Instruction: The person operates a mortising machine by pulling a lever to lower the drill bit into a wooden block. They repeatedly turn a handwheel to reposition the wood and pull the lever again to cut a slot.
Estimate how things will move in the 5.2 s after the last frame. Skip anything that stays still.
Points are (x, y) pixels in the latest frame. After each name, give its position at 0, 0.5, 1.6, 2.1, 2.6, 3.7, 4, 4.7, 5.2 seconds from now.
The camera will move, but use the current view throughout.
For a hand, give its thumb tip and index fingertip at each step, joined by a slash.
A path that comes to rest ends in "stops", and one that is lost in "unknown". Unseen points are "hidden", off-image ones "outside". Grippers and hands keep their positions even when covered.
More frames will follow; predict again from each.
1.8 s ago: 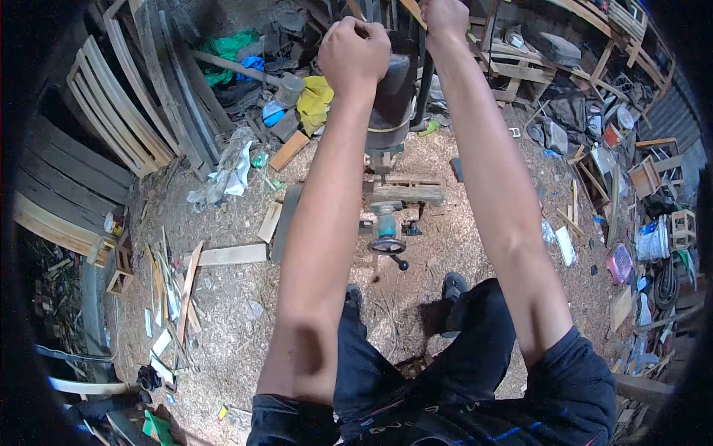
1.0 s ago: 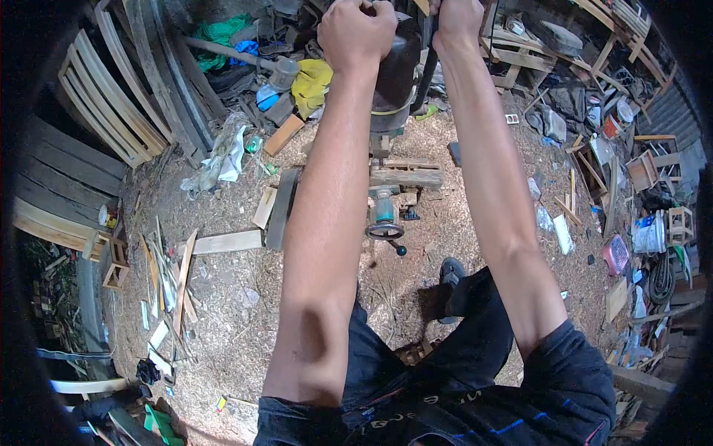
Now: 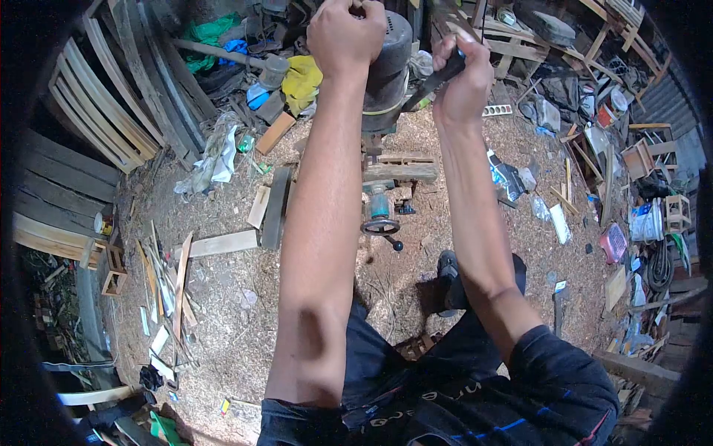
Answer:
long teal feed lever with black grip: (439, 78) (441, 111) (413, 38) (411, 53) stops
left hand: outside/(357, 9) (371, 8)/(362, 12) outside outside (342, 5)/(326, 3) (363, 220)/(359, 225) (361, 217)/(360, 226) (359, 223)/(359, 221) (327, 73)/(320, 58)
right hand: (465, 33)/(445, 50) (472, 113)/(452, 116) outside (416, 19)/(420, 18) (396, 222)/(410, 206) (381, 236)/(391, 220) (382, 236)/(385, 239) (375, 234)/(379, 246) (418, 76)/(421, 81)

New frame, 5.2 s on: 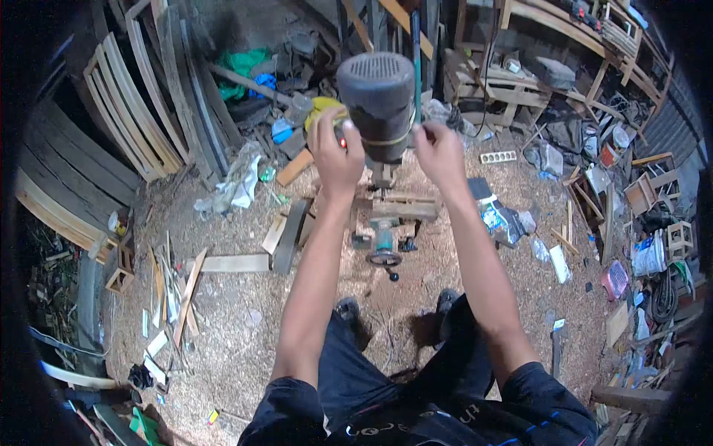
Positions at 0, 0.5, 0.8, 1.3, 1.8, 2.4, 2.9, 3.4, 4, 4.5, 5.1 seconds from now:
long teal feed lever with black grip: (417, 61) (417, 61) (416, 76) (423, 90) (426, 122) (422, 171) (419, 142) (421, 91) (418, 67) (417, 103) (417, 103)
left hand: (347, 123)/(343, 111) (367, 54)/(373, 59) (363, 57)/(371, 57) (363, 70)/(373, 71) (361, 80)/(373, 78) (362, 87)/(373, 87) (361, 81)/(373, 79) (359, 62)/(370, 64) (360, 56)/(371, 62) (385, 251)/(366, 226) (397, 276)/(376, 243)
right hand: (416, 127)/(420, 131) (400, 27)/(422, 27) outside/(407, 17) (440, 16)/(423, 32) (451, 89)/(436, 105) (450, 198)/(434, 199) (455, 130)/(433, 140) (419, 54)/(422, 56) (411, 49)/(416, 53) (402, 246)/(407, 237) (412, 262)/(409, 253)

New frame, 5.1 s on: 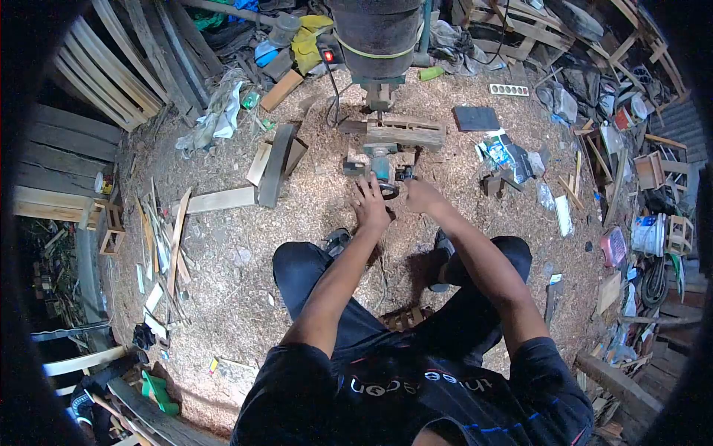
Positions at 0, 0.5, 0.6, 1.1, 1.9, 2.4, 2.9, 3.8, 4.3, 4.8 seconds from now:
long teal feed lever with black grip: (428, 17) (428, 17) (428, 17) (428, 17) outside outside (443, 30) (452, 4) outside outside
short lever with black ball knob: (384, 212) (381, 212) (379, 211) (375, 210) (360, 208) stops
left hand: (393, 212)/(370, 174) (381, 213)/(371, 177) (378, 212)/(370, 176) (371, 199)/(364, 169) outside outside outside outside outside outside
right hand: (411, 197)/(408, 186) (403, 198)/(402, 186) (402, 198)/(401, 187) (397, 183)/(399, 172) outside outside outside outside outside outside

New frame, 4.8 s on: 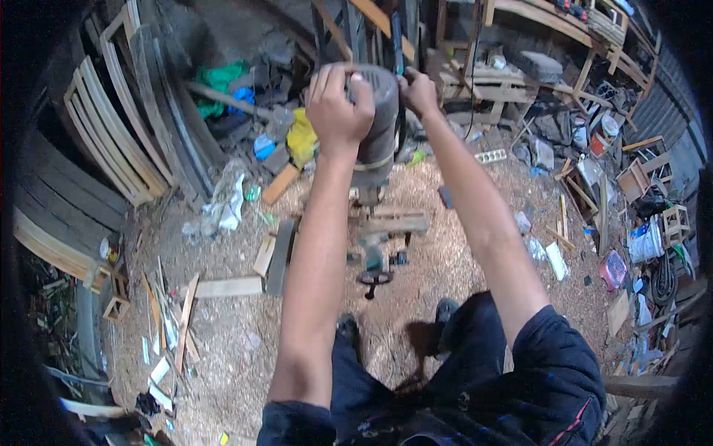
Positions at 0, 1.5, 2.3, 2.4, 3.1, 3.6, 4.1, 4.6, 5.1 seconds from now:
long teal feed lever with black grip: (399, 72) (399, 69) (399, 69) (399, 69) (404, 93) (405, 114) (411, 175) (403, 176) (400, 76)
left hand: (354, 77)/(351, 70) (366, 288)/(363, 266) (344, 77)/(329, 59) (353, 55)/(340, 45) (349, 65)/(346, 72) (358, 87)/(358, 87) (357, 100)/(359, 101) (353, 96)/(357, 97) (350, 76)/(355, 81)
right hand: (398, 77)/(404, 71) (390, 276)/(393, 264) (404, 98)/(417, 81) (402, 67)/(414, 55) (406, 3)/(394, 34) (417, 25)/(404, 40) (434, 143)/(424, 164) (442, 146)/(421, 153) (393, 76)/(401, 52)

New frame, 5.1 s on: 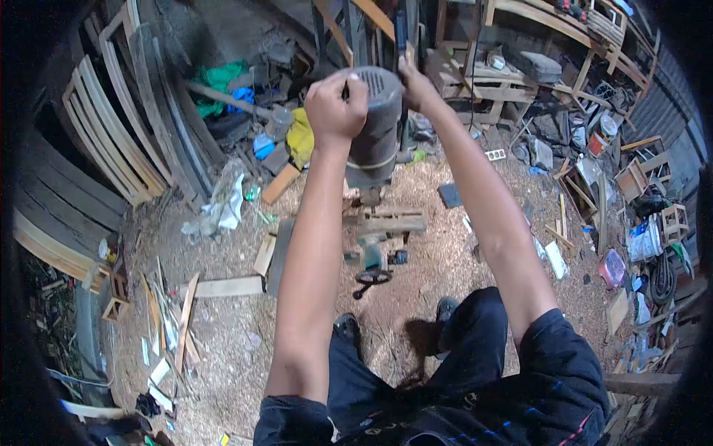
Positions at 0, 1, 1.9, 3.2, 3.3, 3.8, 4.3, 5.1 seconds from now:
long teal feed lever with black grip: (403, 76) (404, 81) (404, 81) (404, 81) (404, 81) (404, 91) (407, 103) (418, 187)
left hand: (355, 76)/(359, 80) (363, 293)/(348, 267) (349, 296)/(351, 271) (363, 76)/(357, 66) (364, 67)/(360, 63) (358, 75)/(358, 75) (360, 85)/(359, 83) (361, 104)/(361, 103)
right hand: (395, 76)/(403, 52) (388, 293)/(391, 265) (381, 306)/(386, 272) (421, 73)/(420, 73) (408, 52)/(414, 52) (388, 9)/(398, 25) (419, 11)/(409, 32) (441, 188)/(432, 205)

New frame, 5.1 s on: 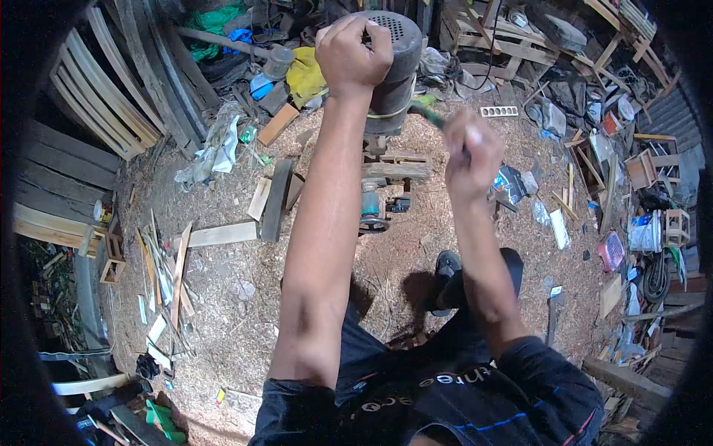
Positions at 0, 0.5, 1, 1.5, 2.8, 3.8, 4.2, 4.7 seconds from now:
long teal feed lever with black grip: (443, 125) (440, 140) (428, 36) (419, 12) hidden (424, 12) (424, 12) (425, 18)
left hand: (375, 26)/(375, 26) (374, 23)/(373, 25) outside outside (353, 264)/(332, 239) (344, 132)/(330, 106) (389, 1)/outside (384, 7)/(383, 7)
right hand: (472, 130)/(457, 148) (471, 157)/(451, 165) (421, 29)/outside (416, 47)/(410, 14) (372, 261)/(381, 219) (418, 146)/(438, 107) outside outside

